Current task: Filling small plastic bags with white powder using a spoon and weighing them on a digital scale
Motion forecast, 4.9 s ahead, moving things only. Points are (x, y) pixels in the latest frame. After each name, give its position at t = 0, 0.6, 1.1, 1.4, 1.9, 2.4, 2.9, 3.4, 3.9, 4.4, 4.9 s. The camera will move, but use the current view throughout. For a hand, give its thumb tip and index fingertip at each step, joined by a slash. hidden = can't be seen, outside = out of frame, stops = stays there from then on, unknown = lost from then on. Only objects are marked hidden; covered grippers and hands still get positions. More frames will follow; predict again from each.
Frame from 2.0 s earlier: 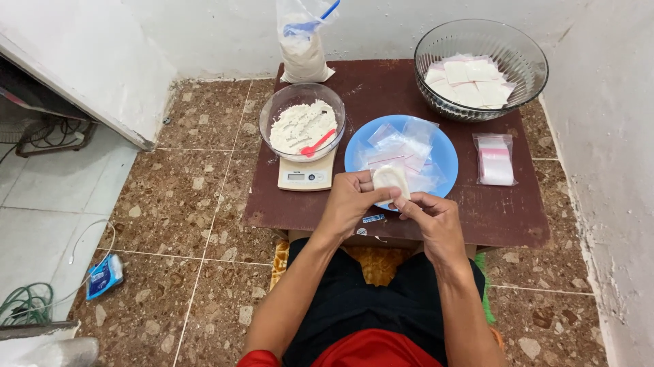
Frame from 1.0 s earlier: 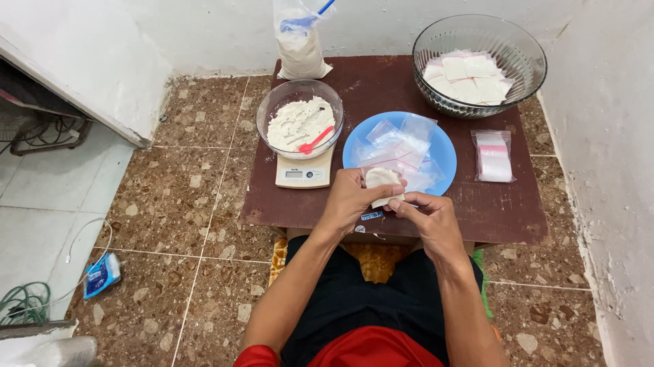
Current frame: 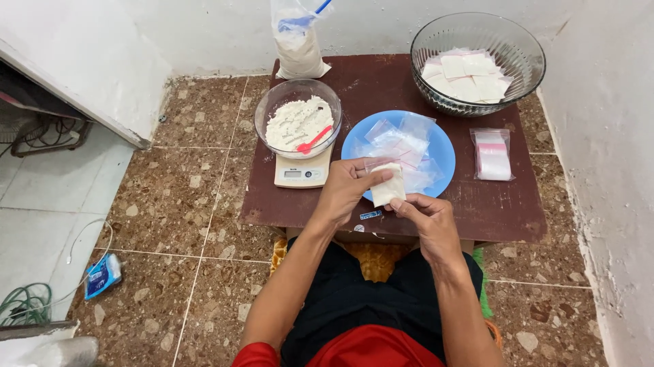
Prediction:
left hand: (395, 174)/(393, 159) (392, 172)/(392, 161) (389, 181)/(383, 164) (397, 188)/(391, 170) (413, 200)/(407, 182) (412, 198)/(407, 182) (402, 193)/(400, 178) (399, 188)/(398, 175) (401, 192)/(402, 178) (395, 192)/(398, 180) (394, 193)/(398, 181)
right hand: (391, 199)/(392, 203) (385, 200)/(386, 206) (395, 173)/(390, 169) (399, 170)/(396, 167) (403, 175)/(401, 176) (403, 177)/(398, 182) (400, 176)/(397, 177) (405, 165)/(402, 160) (383, 168)/(378, 182) (399, 165)/(382, 181) (401, 164)/(384, 184)

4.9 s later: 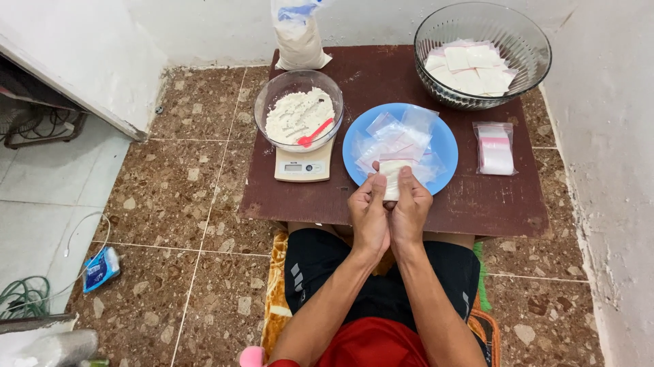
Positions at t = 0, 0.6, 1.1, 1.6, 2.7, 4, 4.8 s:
small clear zip bag: (393, 178) (394, 182) (393, 186) (394, 193) (396, 189) (391, 162) (489, 49)
left hand: (393, 187)/(397, 175) (391, 187)/(396, 175) (384, 184)/(393, 173) (381, 187)/(391, 176) (369, 169)/(384, 160) (368, 136)/(379, 123) (361, 143)/(366, 129)
right hand: (400, 158)/(382, 178) (413, 177)/(407, 163) (384, 182)/(395, 167) (402, 177)/(389, 188) (459, 191)/(417, 163) (385, 162)/(383, 156) (492, 41)/(494, 60)

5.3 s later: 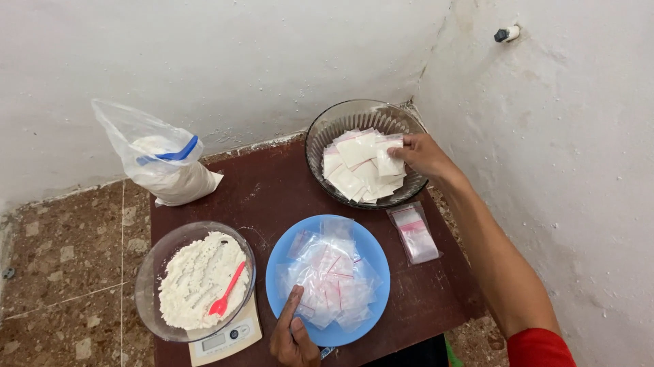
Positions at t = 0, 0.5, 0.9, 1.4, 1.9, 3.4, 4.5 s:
small clear zip bag: (389, 156) (380, 185) (375, 187) (374, 190) hidden hidden hidden
left hand: (295, 319)/(296, 296) (295, 315)/(296, 294) (296, 317)/(297, 295) (299, 332)/(296, 305) (294, 347)/(299, 325) (290, 366)/(273, 360) outside
right hand: (387, 150)/(387, 158) (378, 188)/(369, 182) (384, 184)/(374, 181) (331, 261)/(330, 249) (337, 273)/(334, 261) (317, 357)/(316, 354) (311, 341)/(317, 344)

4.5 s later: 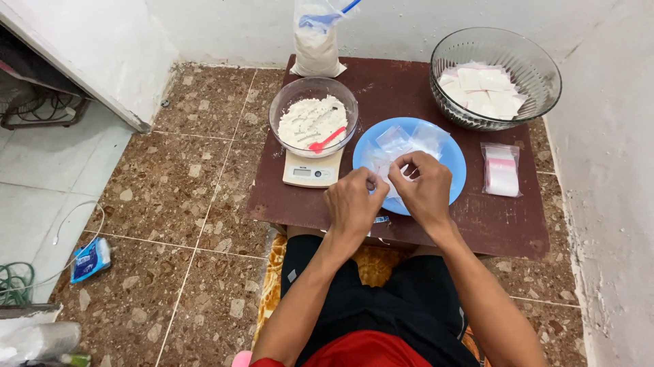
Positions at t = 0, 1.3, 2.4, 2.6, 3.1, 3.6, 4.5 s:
small clear zip bag: (384, 183) (381, 182) (300, 150) (281, 144) (267, 136) (268, 134) (258, 129)
small red plastic spoon: (326, 141) (326, 141) (326, 141) (323, 141) (323, 148) (310, 127) (307, 110)
left hand: (376, 179)/(372, 187) (392, 187)/(380, 164) (321, 150)/(297, 133) (300, 146)/(275, 130) (285, 141)/(263, 125) (282, 137)/(261, 123) (273, 133)/(252, 116)
right hand: (392, 165)/(395, 169) (389, 184)/(382, 179) (347, 127)/(345, 118) (336, 132)/(331, 130) (328, 141)/(326, 138) (319, 125)/(318, 123) (309, 108)/(307, 105)

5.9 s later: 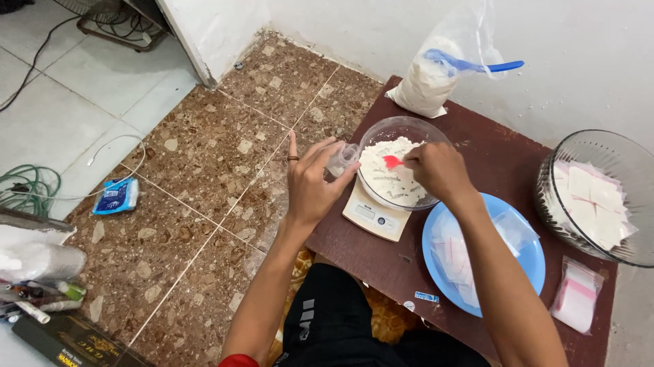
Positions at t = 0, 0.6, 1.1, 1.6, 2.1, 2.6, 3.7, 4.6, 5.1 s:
small clear zip bag: (342, 160) (363, 166) (377, 171) (358, 171) (383, 177) (443, 189) (511, 253) (524, 278) (527, 313)
small red plastic spoon: (399, 162) (413, 163) (407, 166) (422, 162) (405, 188) stops
left hand: (360, 165)/(343, 148) (382, 174)/(366, 151) (392, 180)/(377, 156) (376, 177)/(361, 157) (400, 187)/(384, 161) (452, 204)/(448, 171) (516, 240)/(514, 238) (542, 277)/(535, 258) (543, 337)/(542, 306)
right hand: (412, 166)/(407, 164) (425, 165)/(420, 159) (419, 171)/(415, 164) (442, 162)/(437, 163) (425, 173)/(427, 165) (468, 195)/(466, 187) (524, 247)/(525, 247) (520, 302)/(511, 296) (532, 328)/(523, 328)

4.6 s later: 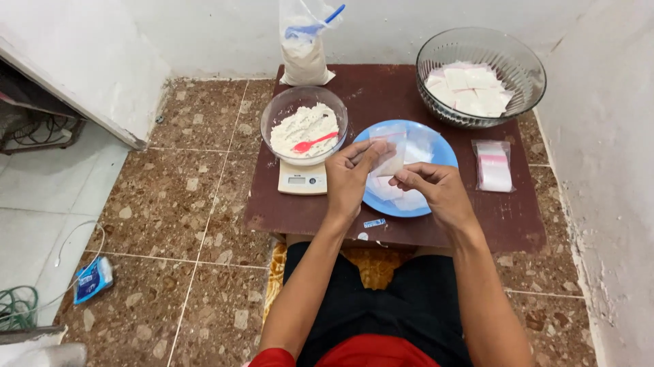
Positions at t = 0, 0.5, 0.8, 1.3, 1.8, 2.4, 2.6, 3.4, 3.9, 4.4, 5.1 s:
small clear zip bag: (387, 152) (403, 177) (413, 184) (406, 185) (397, 189) (403, 192) stops
left hand: (388, 142)/(386, 133) (417, 187)/(411, 166) (427, 191)/(419, 175) (407, 183)/(392, 172) (416, 190)/(410, 179) (407, 183)/(398, 169) (406, 181)/(397, 167) (417, 195)/(411, 184) (420, 184)/(413, 175) (403, 183)/(404, 171) (429, 186)/(421, 176)
right hand: (395, 172)/(393, 173) (412, 186)/(409, 190) (417, 193)/(414, 197) (420, 191)/(417, 195) (401, 193)/(397, 200) (405, 200)/(405, 205) (408, 203)/(406, 208) (404, 203)/(403, 212) (407, 207)/(405, 215) stops

